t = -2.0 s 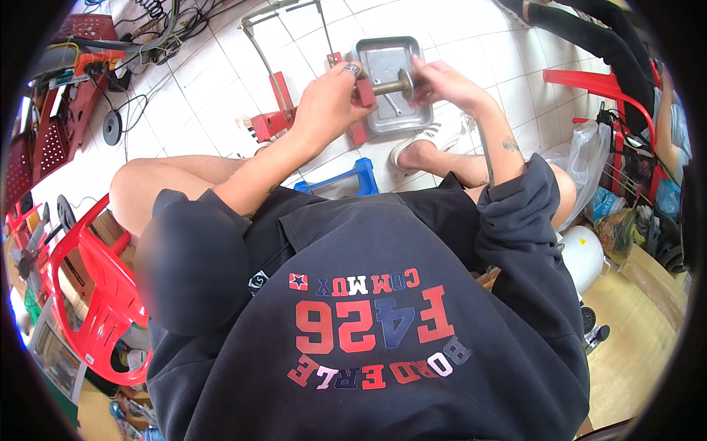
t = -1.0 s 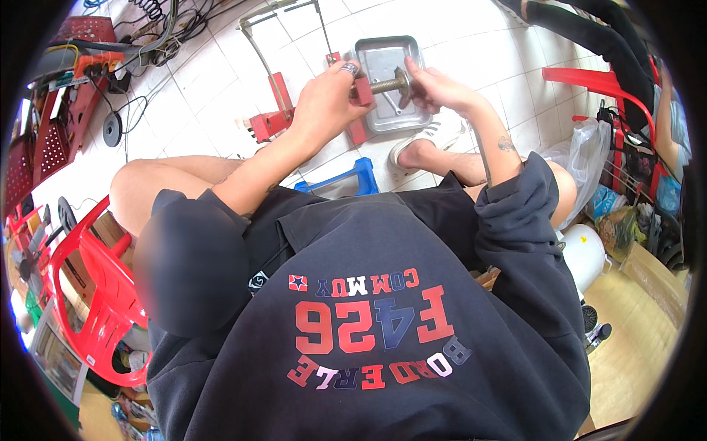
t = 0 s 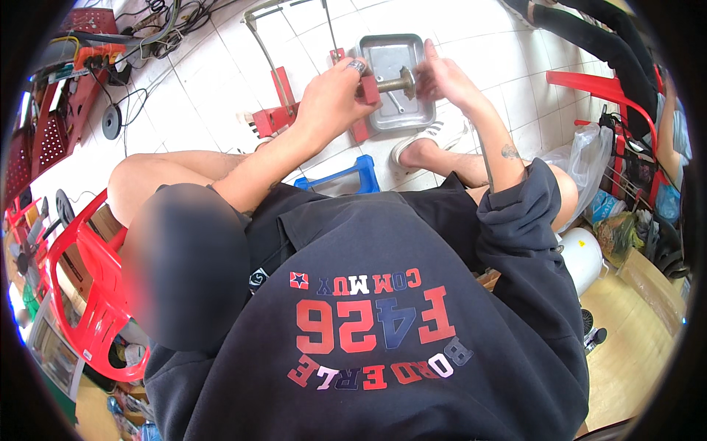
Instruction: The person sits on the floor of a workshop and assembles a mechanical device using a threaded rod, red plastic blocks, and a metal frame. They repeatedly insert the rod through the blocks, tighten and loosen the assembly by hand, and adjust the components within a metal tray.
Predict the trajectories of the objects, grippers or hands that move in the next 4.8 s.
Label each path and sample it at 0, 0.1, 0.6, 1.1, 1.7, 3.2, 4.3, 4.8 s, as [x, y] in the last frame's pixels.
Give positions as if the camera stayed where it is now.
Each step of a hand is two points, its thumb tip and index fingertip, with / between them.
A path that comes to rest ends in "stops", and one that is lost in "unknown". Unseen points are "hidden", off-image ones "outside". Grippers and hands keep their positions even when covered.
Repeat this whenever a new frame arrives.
left hand: [374, 104]/[365, 74] [373, 104]/[365, 73] [372, 104]/[364, 73] [371, 104]/[362, 73] [362, 108]/[354, 78] [350, 87]/[349, 93] [353, 88]/[350, 90] [377, 109]/[366, 76]
right hand: [422, 43]/[407, 77] [414, 46]/[392, 71] [421, 40]/[390, 77] [420, 46]/[402, 101] [427, 42]/[409, 82] [416, 60]/[408, 99] [416, 53]/[415, 111] [436, 31]/[408, 72]

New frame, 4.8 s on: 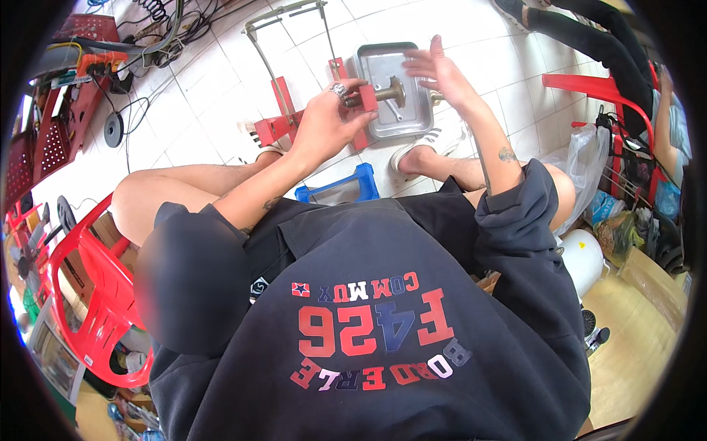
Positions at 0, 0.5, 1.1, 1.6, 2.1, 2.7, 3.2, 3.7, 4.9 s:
threaded rod with round knob: [382, 95] [377, 95] [379, 95] [372, 96] stops
right hand: [428, 38]/[403, 80] [402, 66]/[400, 129] [426, 40]/[397, 68] [405, 59]/[401, 117] [406, 55]/[398, 99] [389, 79]/[394, 142] [402, 58]/[391, 105] [395, 74]/[392, 132] [401, 76]/[395, 111]

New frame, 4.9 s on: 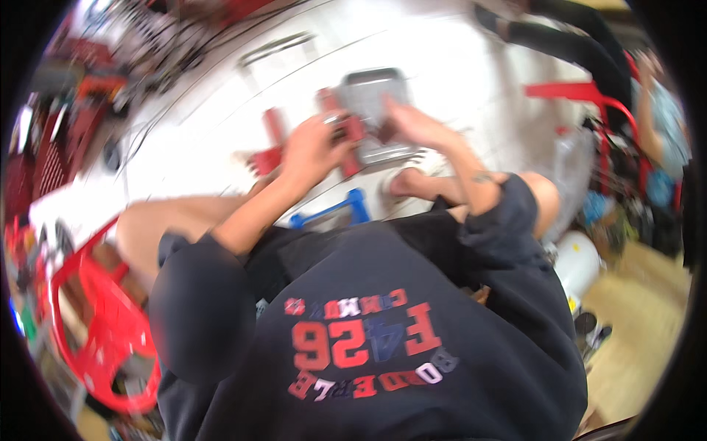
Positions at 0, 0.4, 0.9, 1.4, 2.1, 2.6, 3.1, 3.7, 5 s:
red metal truing stand: [305, 127] [315, 127] [320, 133] [295, 134] [289, 131] [301, 138] [308, 140] [300, 150] [307, 126]
threaded rod with round knob: [353, 127] [333, 131] [340, 131] [345, 129] [350, 127] [341, 130] [318, 139] [321, 139] hidden
threaded rod with round knob: [418, 120] [418, 120] [418, 120] [418, 120] [418, 120] [418, 120] [418, 120] [426, 108] [256, 127]
left hand: [348, 146]/[342, 120] [332, 143]/[335, 117] [332, 143]/[332, 118] [339, 144]/[338, 118] [340, 142]/[336, 122] [327, 146]/[320, 140] [249, 175]/[242, 147] [272, 171]/[259, 156] [238, 121]/[243, 127]
right hand: [378, 107]/[377, 140] [353, 110]/[355, 122] [363, 83]/[340, 122] [366, 104]/[355, 132] [356, 122]/[355, 126] [354, 107]/[357, 115] [427, 114]/[442, 117] [432, 104]/[436, 109] [297, 115]/[295, 80]

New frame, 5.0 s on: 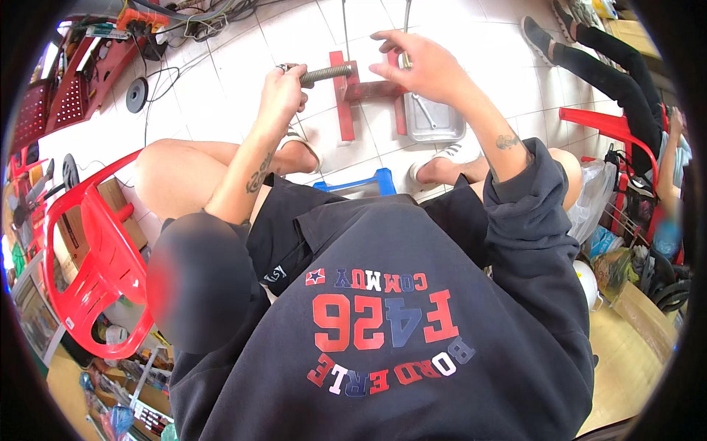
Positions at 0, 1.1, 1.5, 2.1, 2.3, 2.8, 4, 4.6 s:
red metal truing stand: [372, 88] [353, 90] [363, 87] [376, 86] stops
left hand: [303, 65]/[305, 72] [312, 73]/[314, 69] [286, 60]/[299, 56] [296, 62]/[304, 83] [294, 68]/[304, 73] [288, 74]/[306, 72] [281, 62]/[296, 69] [286, 61]/[304, 58]
right hand: [372, 72]/[375, 41] [350, 87]/[361, 71] [354, 86]/[357, 76] [350, 85]/[357, 76] [352, 85]/[355, 76] [351, 88]/[354, 81] [350, 85]/[356, 75] [345, 85]/[354, 77]

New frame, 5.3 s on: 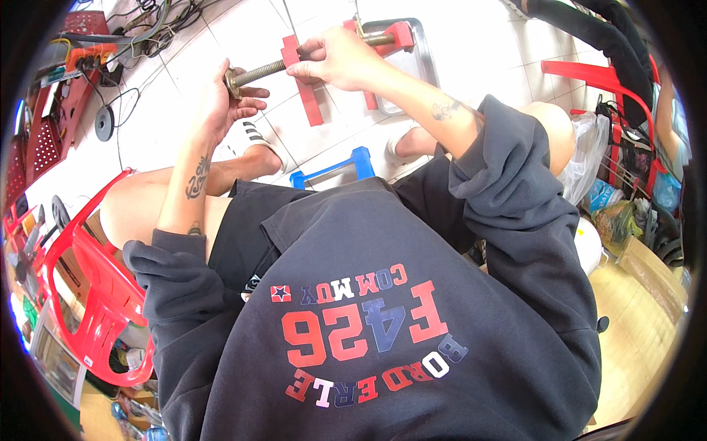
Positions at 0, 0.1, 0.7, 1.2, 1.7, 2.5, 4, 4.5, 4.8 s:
red metal truing stand: [328, 65] [326, 66] [321, 66] [322, 64] [323, 65] [322, 65] [323, 65] [323, 60] [330, 49]
left hand: [222, 63]/[248, 73] [224, 63]/[249, 77] [228, 61]/[261, 78] [226, 63]/[249, 66] [228, 60]/[249, 74] [223, 63]/[250, 68] [216, 62]/[237, 61] [232, 69]/[233, 63] [229, 87]/[228, 65]
right hand: [288, 74]/[297, 56] [288, 73]/[294, 44] [275, 78]/[274, 66] [272, 81]/[266, 52] [286, 82]/[279, 54] [273, 83]/[274, 68] [282, 89]/[251, 51] [295, 77]/[286, 52] [302, 79]/[299, 62]

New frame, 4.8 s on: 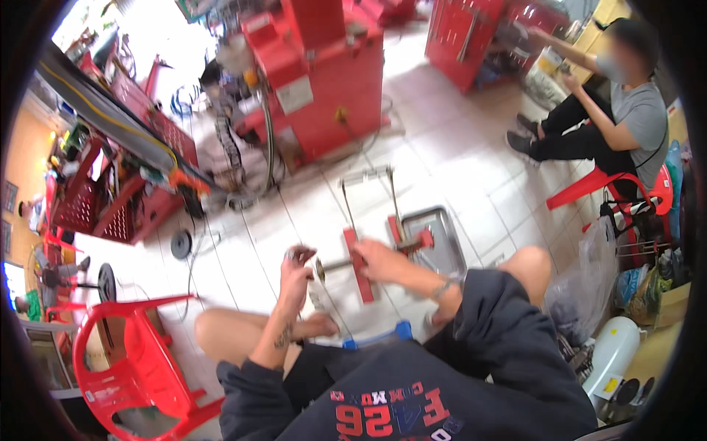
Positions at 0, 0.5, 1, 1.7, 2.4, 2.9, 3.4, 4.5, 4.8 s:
left hand: [309, 268]/[308, 251] [302, 263]/[301, 250] [309, 252]/[315, 257] [303, 249]/[317, 268] [311, 252]/[318, 262] [306, 243]/[321, 257] [307, 238]/[323, 258] [292, 236]/[303, 261] [291, 232]/[299, 256]

